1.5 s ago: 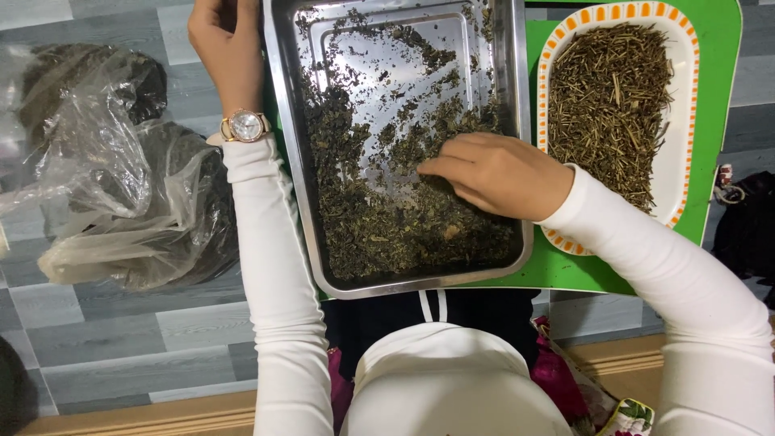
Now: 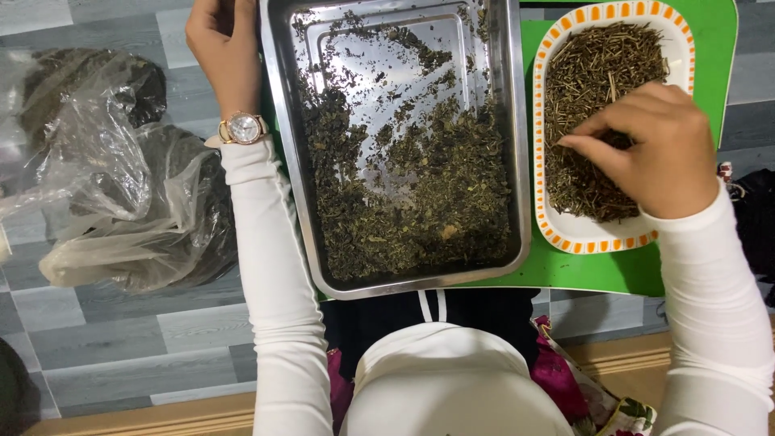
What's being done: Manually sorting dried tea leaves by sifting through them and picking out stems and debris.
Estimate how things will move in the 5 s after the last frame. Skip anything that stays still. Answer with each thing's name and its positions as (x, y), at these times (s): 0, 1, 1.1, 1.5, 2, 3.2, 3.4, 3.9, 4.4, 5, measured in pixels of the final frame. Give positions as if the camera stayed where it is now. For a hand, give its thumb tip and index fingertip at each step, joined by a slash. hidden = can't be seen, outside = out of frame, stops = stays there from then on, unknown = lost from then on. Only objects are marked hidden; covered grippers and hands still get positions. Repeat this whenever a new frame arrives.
left hand: outside outside/(250, 1) outside/(250, 0) (252, 0)/(254, 15) outside/(253, 10) outside/(250, 0) stops
right hand: (567, 139)/(585, 133) (519, 128)/(524, 117) (465, 142)/(464, 117) (356, 262)/(322, 191) (406, 221)/(385, 215) (479, 197)/(463, 176) (473, 176)/(460, 168) (478, 196)/(469, 187) (440, 238)/(431, 224) (426, 178)/(419, 170)

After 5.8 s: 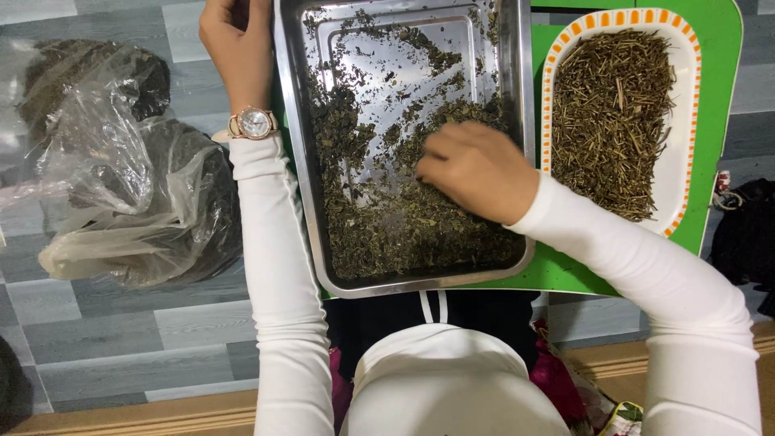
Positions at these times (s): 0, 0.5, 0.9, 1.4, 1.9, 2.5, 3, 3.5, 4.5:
small tea stem: hidden hidden (415, 183) (446, 182) (611, 145) hidden hidden hidden hidden
left hand: outside outside/(265, 4) outside outside/(266, 8) outside outside/(262, 9) outside/(262, 11) outside/(262, 19) (262, 0)/(262, 12)
right hand: (430, 169)/(427, 165) (423, 185)/(419, 177) (437, 181)/(419, 176) (450, 178)/(455, 171) (617, 140)/(630, 144) (461, 188)/(469, 192) (360, 207)/(359, 201) (384, 200)/(374, 195) (516, 193)/(527, 189)

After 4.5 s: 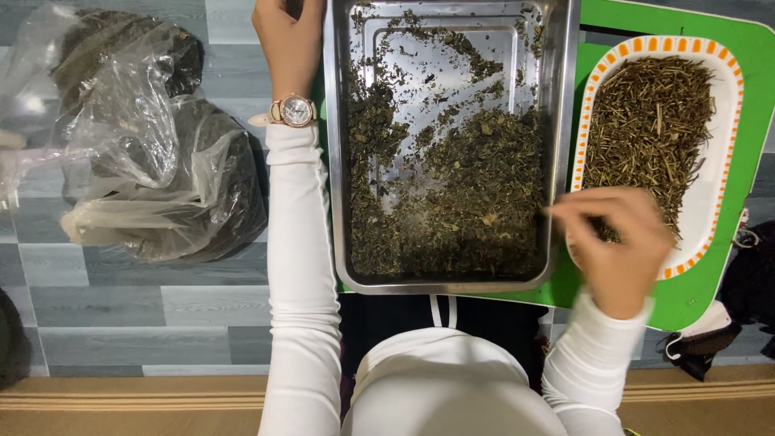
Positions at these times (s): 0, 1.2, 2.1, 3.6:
left hand: outside (320, 4)/(317, 20) outside/(313, 2) outside/(303, 2)
right hand: (550, 205)/(563, 202) (403, 234)/(392, 230) (416, 234)/(426, 236) (388, 250)/(378, 242)

